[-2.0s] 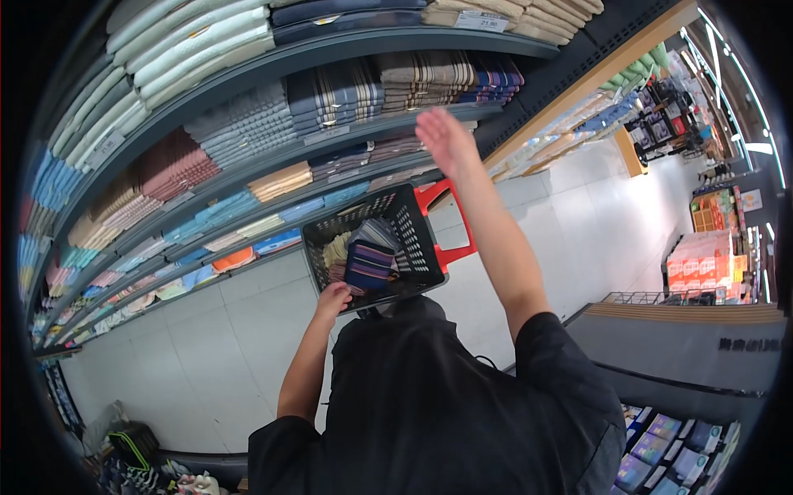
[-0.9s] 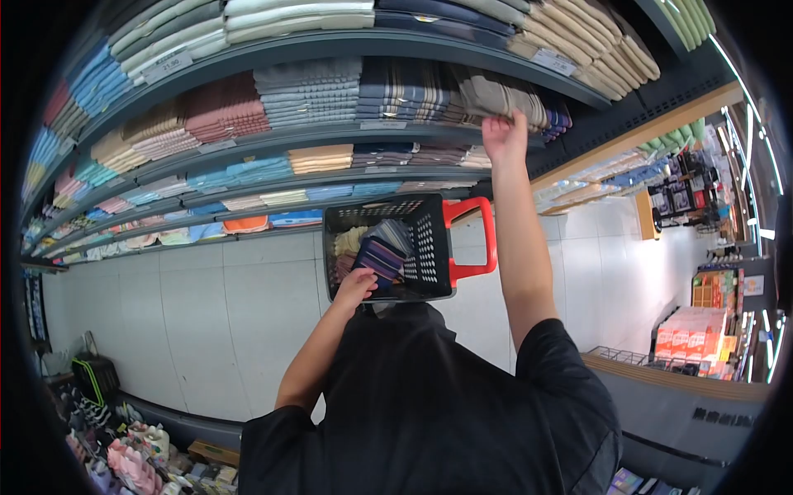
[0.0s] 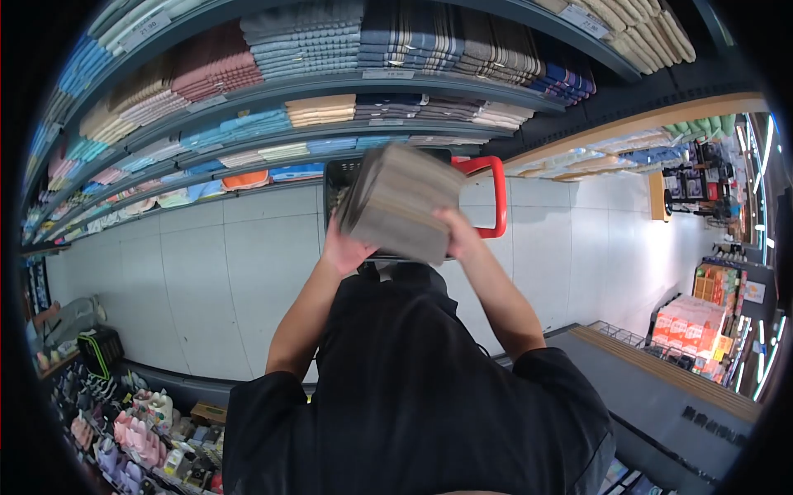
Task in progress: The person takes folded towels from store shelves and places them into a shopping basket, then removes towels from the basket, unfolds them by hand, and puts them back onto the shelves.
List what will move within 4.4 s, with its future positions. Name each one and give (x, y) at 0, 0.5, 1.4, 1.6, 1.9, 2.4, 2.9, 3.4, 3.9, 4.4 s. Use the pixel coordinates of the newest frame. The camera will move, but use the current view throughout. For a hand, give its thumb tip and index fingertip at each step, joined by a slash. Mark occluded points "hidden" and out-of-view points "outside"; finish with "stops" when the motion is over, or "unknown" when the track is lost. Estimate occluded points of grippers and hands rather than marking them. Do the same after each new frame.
black shopping basket with red handle: (347, 179) (347, 179) (398, 203) (400, 205) (396, 206) (390, 218) (400, 224) (401, 223) (359, 217) (313, 224)
brown striped folded towels: (401, 202) (412, 219) (356, 216) stops
left hand: (338, 209)/(371, 209) (364, 212)/(367, 212) (335, 272)/(333, 273) (334, 273)/(333, 274) (336, 272)/(334, 272) (344, 292)/(340, 292) (353, 308)/(347, 310) (335, 316)/(328, 316) (295, 312)/(291, 310) (258, 308)/(258, 308)
right hand: (435, 213)/(420, 198) (434, 225)/(437, 217) (495, 190)/(509, 176) (495, 198)/(501, 193) (493, 198)/(494, 197) (491, 199)/(493, 198) (491, 203)/(492, 203) (490, 202)/(493, 201) (471, 205)/(482, 204) (425, 206)/(438, 207)

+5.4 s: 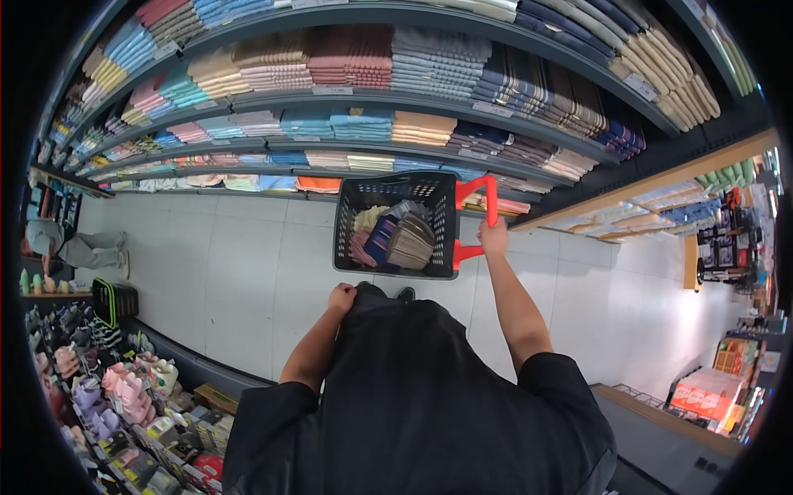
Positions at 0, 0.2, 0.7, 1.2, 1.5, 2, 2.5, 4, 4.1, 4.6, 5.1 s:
black shopping basket with red handle: (399, 224) (399, 223) (387, 222) (373, 217) (360, 216) (345, 214) (337, 213) (332, 219) (334, 219) (334, 216) (349, 214)
left hand: (355, 290)/(353, 289) (357, 288)/(354, 286) (326, 277)/(324, 276) (283, 277)/(280, 282) (290, 265)/(291, 267) (289, 260)/(289, 262) (289, 263)/(289, 265) (309, 292)/(309, 292) (308, 293)/(308, 293) (288, 282)/(288, 284) (288, 267)/(289, 270)
right hand: (485, 221)/(488, 220) (483, 220)/(487, 220) (482, 219)/(488, 222) (465, 237)/(478, 238) (453, 236)/(463, 237) (435, 233)/(446, 232) (425, 221)/(431, 223) (418, 215)/(420, 215) (418, 216)/(421, 214) (421, 214)/(427, 211) (444, 216)/(455, 208)

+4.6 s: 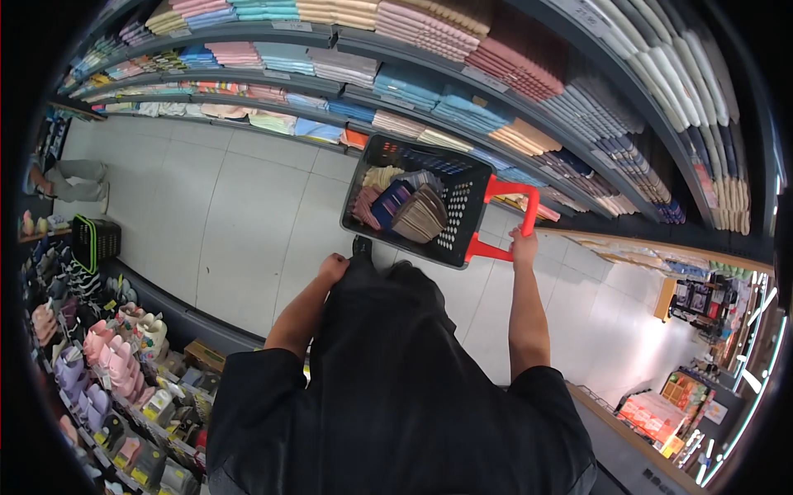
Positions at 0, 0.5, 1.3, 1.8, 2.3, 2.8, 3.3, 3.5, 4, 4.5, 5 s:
pink towels with yellow striped tag: (367, 205) (367, 205) (367, 205) (367, 205) (385, 215) (386, 218) (380, 211) (379, 208) (381, 211) (391, 186) (432, 195)
pink folded towels: hidden hidden hidden hidden hidden hidden hidden hidden hidden (384, 159) (405, 162)
left hand: (348, 262)/(344, 261) (345, 241)/(341, 244) (364, 218)/(352, 207) (358, 210)/(350, 192) (357, 212)/(350, 200) (359, 216)/(355, 203) stops
right hand: (516, 228)/(519, 225) (533, 234)/(544, 230) (382, 218)/(385, 215) (367, 214)/(372, 206) (379, 204)/(384, 188) (374, 205)/(378, 195) (373, 207)/(378, 190) (369, 208)/(378, 194) (380, 205)/(381, 195) (402, 199)/(409, 189) (456, 190)/(461, 186)

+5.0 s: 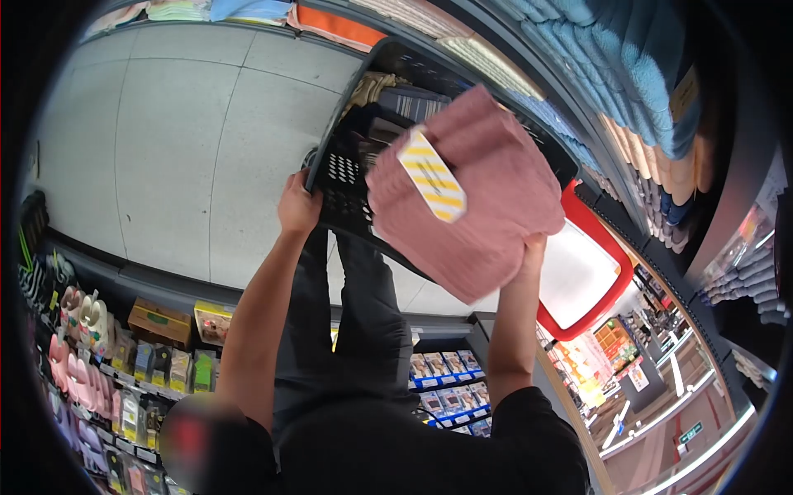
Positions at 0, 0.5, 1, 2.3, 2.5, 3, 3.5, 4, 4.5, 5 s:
black shopping basket with red handle: (428, 161) (436, 161) (458, 171) stops
pink towels with yellow striped tag: (465, 198) (414, 170) (418, 175) (441, 189) (430, 236) (506, 438) outside outside outside outside
pink folded towels: (458, 210) (412, 176) (433, 184) stops
left hand: (314, 187)/(309, 169) (315, 187)/(309, 169) (315, 186)/(301, 160) (435, 227)/(436, 210) (432, 265)/(439, 233) (451, 488)/(485, 420) outside/(527, 484) outside/(535, 488) outside outside
right hand: (526, 235)/(523, 195) (434, 175)/(450, 154) (431, 175)/(435, 165) (448, 215)/(445, 206) (466, 241)/(450, 228) (515, 353)/(465, 333) (551, 428)/(575, 387) outside outside/(620, 470) outside/(621, 460)

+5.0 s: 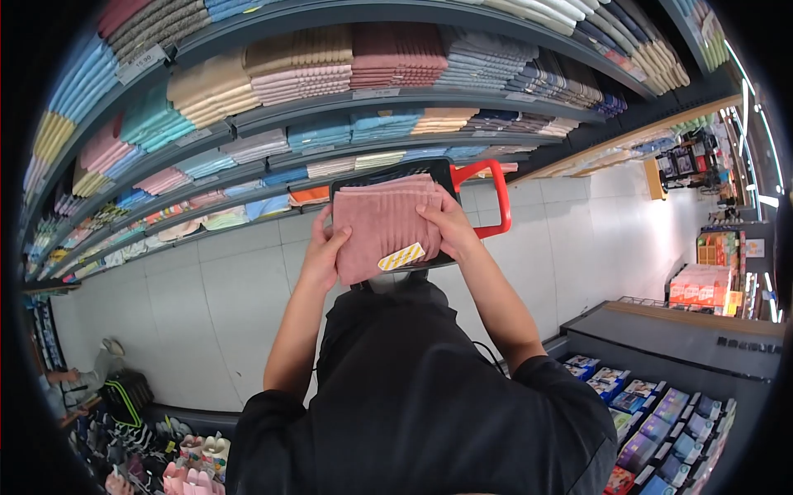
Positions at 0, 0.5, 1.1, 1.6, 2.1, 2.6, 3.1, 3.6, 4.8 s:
pink towels with yellow striped tag: (387, 229) (382, 229) (378, 231) (380, 223) (387, 229) (387, 224) (380, 198) (386, 200) (375, 145)
left hand: (347, 225)/(343, 212) (348, 229)/(355, 220) (374, 243)/(363, 234) (379, 240)/(370, 228) (380, 251)/(373, 239) (357, 255)/(349, 243) (336, 211)/(327, 190) (373, 208)/(368, 183) (341, 139)/(341, 123)
right hand: (419, 206)/(417, 185) (414, 210)/(408, 185) (380, 230)/(370, 207) (384, 229)/(379, 220) (383, 243)/(382, 230) (421, 210)/(430, 200) (422, 170)/(423, 147) (389, 173)/(379, 150) (420, 148)/(420, 112)

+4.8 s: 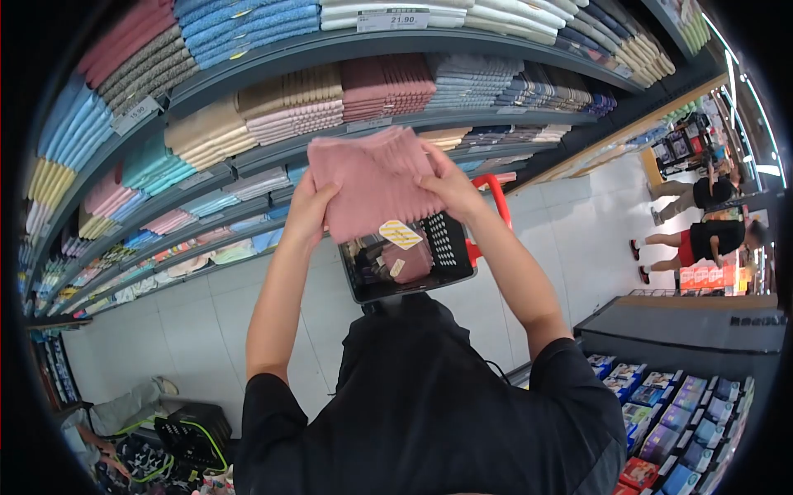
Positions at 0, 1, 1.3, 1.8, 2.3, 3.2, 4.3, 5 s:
pink towels with yellow striped tag: (373, 182) (384, 128) (393, 143) (428, 187) (434, 187) (388, 79) (385, 87) hidden
left hand: (340, 179)/(338, 162) (361, 118)/(367, 115) (372, 137)/(371, 132) (401, 177)/(415, 175) (401, 188)/(404, 182) (362, 46)/(353, 30) (374, 52)/(365, 42) (394, 97)/(375, 83)
right hand: (417, 181)/(413, 144) (419, 173)/(408, 161) (448, 180)/(433, 163) (484, 164)/(479, 145) (472, 161)/(452, 151) (414, 52)/(407, 42) unknown

